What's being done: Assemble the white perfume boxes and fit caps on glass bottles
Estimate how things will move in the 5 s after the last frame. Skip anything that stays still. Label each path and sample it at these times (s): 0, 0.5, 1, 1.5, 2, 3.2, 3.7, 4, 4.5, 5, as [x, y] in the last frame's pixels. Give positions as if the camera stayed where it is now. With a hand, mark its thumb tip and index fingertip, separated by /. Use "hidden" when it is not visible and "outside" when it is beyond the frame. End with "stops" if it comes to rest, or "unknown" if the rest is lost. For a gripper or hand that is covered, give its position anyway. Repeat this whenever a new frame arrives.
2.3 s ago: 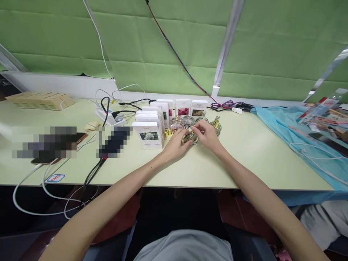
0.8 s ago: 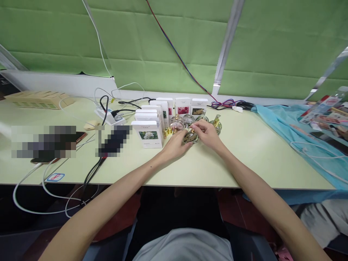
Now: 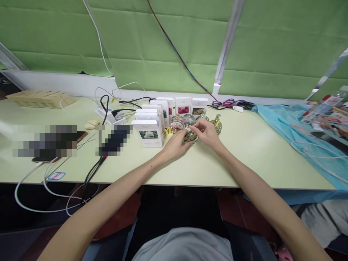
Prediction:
right hand: [190, 126]/[197, 131] [189, 127]/[197, 131] [189, 128]/[193, 130] [191, 127]/[189, 128] [190, 127]/[192, 130] [187, 130]/[195, 130] [191, 127]/[190, 129] [190, 127]/[192, 130] [188, 127]/[197, 131] [188, 128]/[196, 131]

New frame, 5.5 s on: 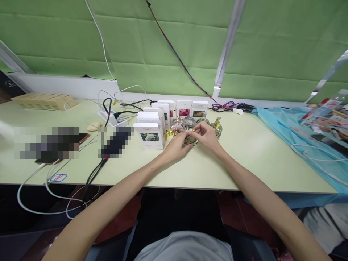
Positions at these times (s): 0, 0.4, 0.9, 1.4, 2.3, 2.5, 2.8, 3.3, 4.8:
left hand: [192, 145]/[191, 139] [192, 144]/[191, 139] [191, 144]/[190, 135] [187, 133]/[186, 131] [181, 139]/[183, 136] [180, 139]/[183, 135] [181, 140]/[182, 137] [181, 141]/[182, 142] [188, 139]/[194, 130]
right hand: [188, 132]/[195, 132] [188, 133]/[194, 131] [202, 122]/[203, 127] [201, 132]/[197, 132] [200, 134]/[196, 134] [200, 134]/[196, 134] [200, 134]/[195, 134] [200, 135]/[196, 135] [200, 121]/[198, 126]

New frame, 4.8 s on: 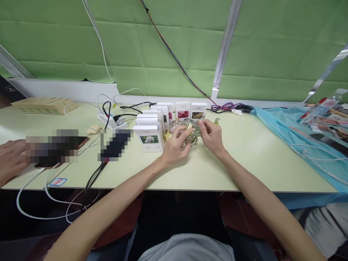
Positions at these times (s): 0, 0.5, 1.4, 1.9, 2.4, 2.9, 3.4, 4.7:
gold bottle cap: [189, 127] [193, 130] [198, 127] [193, 128] [192, 131] stops
left hand: [187, 141]/[193, 131] [190, 144]/[198, 132] [190, 140]/[186, 127] [190, 142]/[188, 135] stops
right hand: [199, 122]/[197, 127] [195, 124]/[197, 132] [201, 120]/[202, 128] [196, 124]/[196, 128] [193, 127]/[194, 129] [191, 128]/[193, 131] stops

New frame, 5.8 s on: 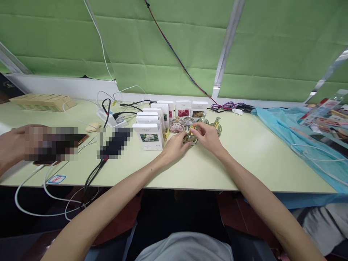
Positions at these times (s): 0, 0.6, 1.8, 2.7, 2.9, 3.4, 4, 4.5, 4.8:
right hand: [191, 129]/[192, 129] [191, 130]/[189, 127] [189, 131]/[194, 130] [189, 132]/[197, 133] [188, 132]/[198, 133] [190, 130]/[188, 128] [190, 131]/[190, 131] [189, 131]/[196, 133] [188, 132]/[198, 133]

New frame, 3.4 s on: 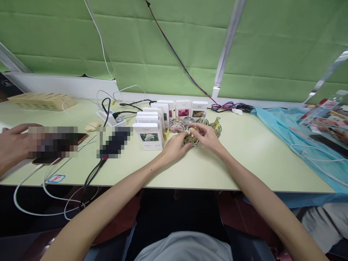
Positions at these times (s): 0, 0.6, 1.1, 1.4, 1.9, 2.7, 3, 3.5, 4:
round glass perfume bottle: [191, 139] [190, 140] [190, 140] [191, 140] [190, 140] [185, 138] [188, 138] [193, 137] [198, 135]
gold bottle cap: [193, 130] [192, 129] [193, 129] [193, 130] [193, 130] [187, 130] [192, 128] [200, 131] [203, 127]
left hand: [191, 143]/[192, 135] [191, 143]/[191, 136] [191, 143]/[192, 136] [191, 143]/[191, 137] [191, 143]/[191, 138] [183, 140]/[186, 136] [189, 142]/[189, 134] stops
right hand: [190, 129]/[188, 128] [189, 131]/[190, 131] [189, 131]/[196, 133] [188, 132]/[198, 133] [187, 132]/[198, 133] [186, 136]/[187, 140] [190, 130]/[193, 127] [194, 130]/[197, 132] [199, 128]/[202, 131]

